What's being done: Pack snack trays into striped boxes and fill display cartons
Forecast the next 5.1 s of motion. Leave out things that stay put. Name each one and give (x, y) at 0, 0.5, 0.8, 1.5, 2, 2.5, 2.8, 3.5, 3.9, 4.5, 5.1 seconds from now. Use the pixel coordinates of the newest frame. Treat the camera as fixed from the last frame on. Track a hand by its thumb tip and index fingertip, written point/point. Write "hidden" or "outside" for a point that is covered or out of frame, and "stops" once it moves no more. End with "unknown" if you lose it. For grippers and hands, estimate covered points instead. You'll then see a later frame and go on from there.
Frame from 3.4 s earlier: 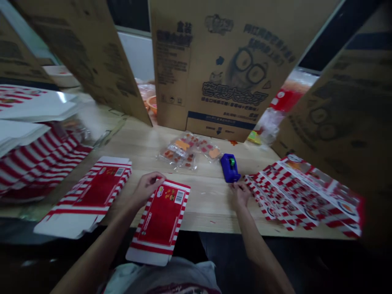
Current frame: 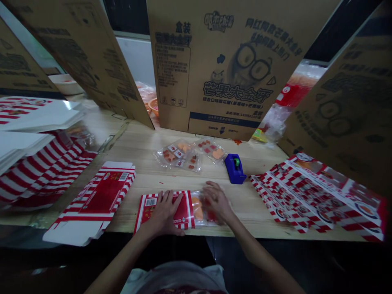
red and white striped box: (165, 211) (168, 212) (168, 199) (179, 243) (176, 245) (176, 250) (176, 249) (179, 246) (181, 243) (183, 243) (184, 247)
left hand: (179, 234)/(180, 194) (177, 232)/(181, 195) (183, 211)/(164, 180) (174, 221)/(174, 209) (166, 209)/(163, 203) (167, 215)/(169, 216) (167, 210)/(167, 214) (172, 215)/(173, 210) (175, 210)/(174, 210) (178, 209)/(178, 207) (183, 210)/(184, 211)
right hand: (207, 192)/(202, 190) (195, 208)/(195, 196) (194, 207)/(204, 204) (195, 214)/(193, 211) (191, 211)/(190, 204) (186, 215)/(187, 213) (188, 210)/(189, 212) (194, 217)/(190, 213) (243, 173)/(243, 174) unknown

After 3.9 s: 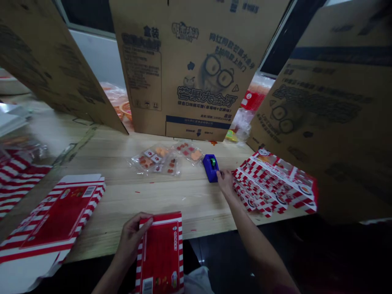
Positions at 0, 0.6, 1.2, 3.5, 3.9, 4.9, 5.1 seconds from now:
red and white striped box: (160, 253) (162, 253) (163, 257) (278, 164) stops
red and white striped box: (54, 220) (54, 220) (54, 220) (106, 182) (160, 216) (164, 239) (164, 240)
left hand: (152, 220)/(151, 219) (156, 217)/(156, 215) (161, 217)/(162, 218) (105, 211)/(62, 178) (149, 220)/(143, 205) (146, 208)/(149, 209) (149, 207)/(148, 200)

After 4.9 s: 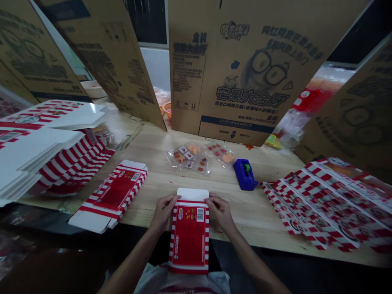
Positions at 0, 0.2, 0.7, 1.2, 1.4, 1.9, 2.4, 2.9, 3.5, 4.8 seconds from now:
red and white striped box: (190, 231) (190, 232) (191, 240) (192, 236) (192, 238) (193, 237) (191, 238) (193, 239) (179, 226) (172, 238)
left hand: (180, 198)/(181, 199) (183, 197)/(181, 191) (184, 205)/(186, 208) (184, 198)/(179, 208) (183, 206)/(186, 207) (183, 202)/(185, 206) (184, 210)/(186, 209) (185, 204)/(187, 204) (179, 188)/(177, 189) (189, 195)/(189, 198)
right hand: (206, 200)/(205, 205) (206, 202)/(206, 190) (207, 211)/(205, 210) (201, 200)/(203, 206) (206, 207)/(203, 213) (205, 207)/(208, 208) (207, 213)/(205, 215) (254, 181)/(255, 179) (256, 184)/(256, 188) (195, 203)/(194, 202)

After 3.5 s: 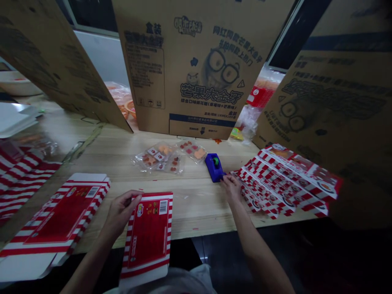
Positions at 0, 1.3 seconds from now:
red and white striped box: (149, 236) (138, 254)
left hand: (144, 195)/(143, 196) (154, 202)/(157, 203)
right hand: (223, 175)/(224, 178) (164, 208)/(164, 206)

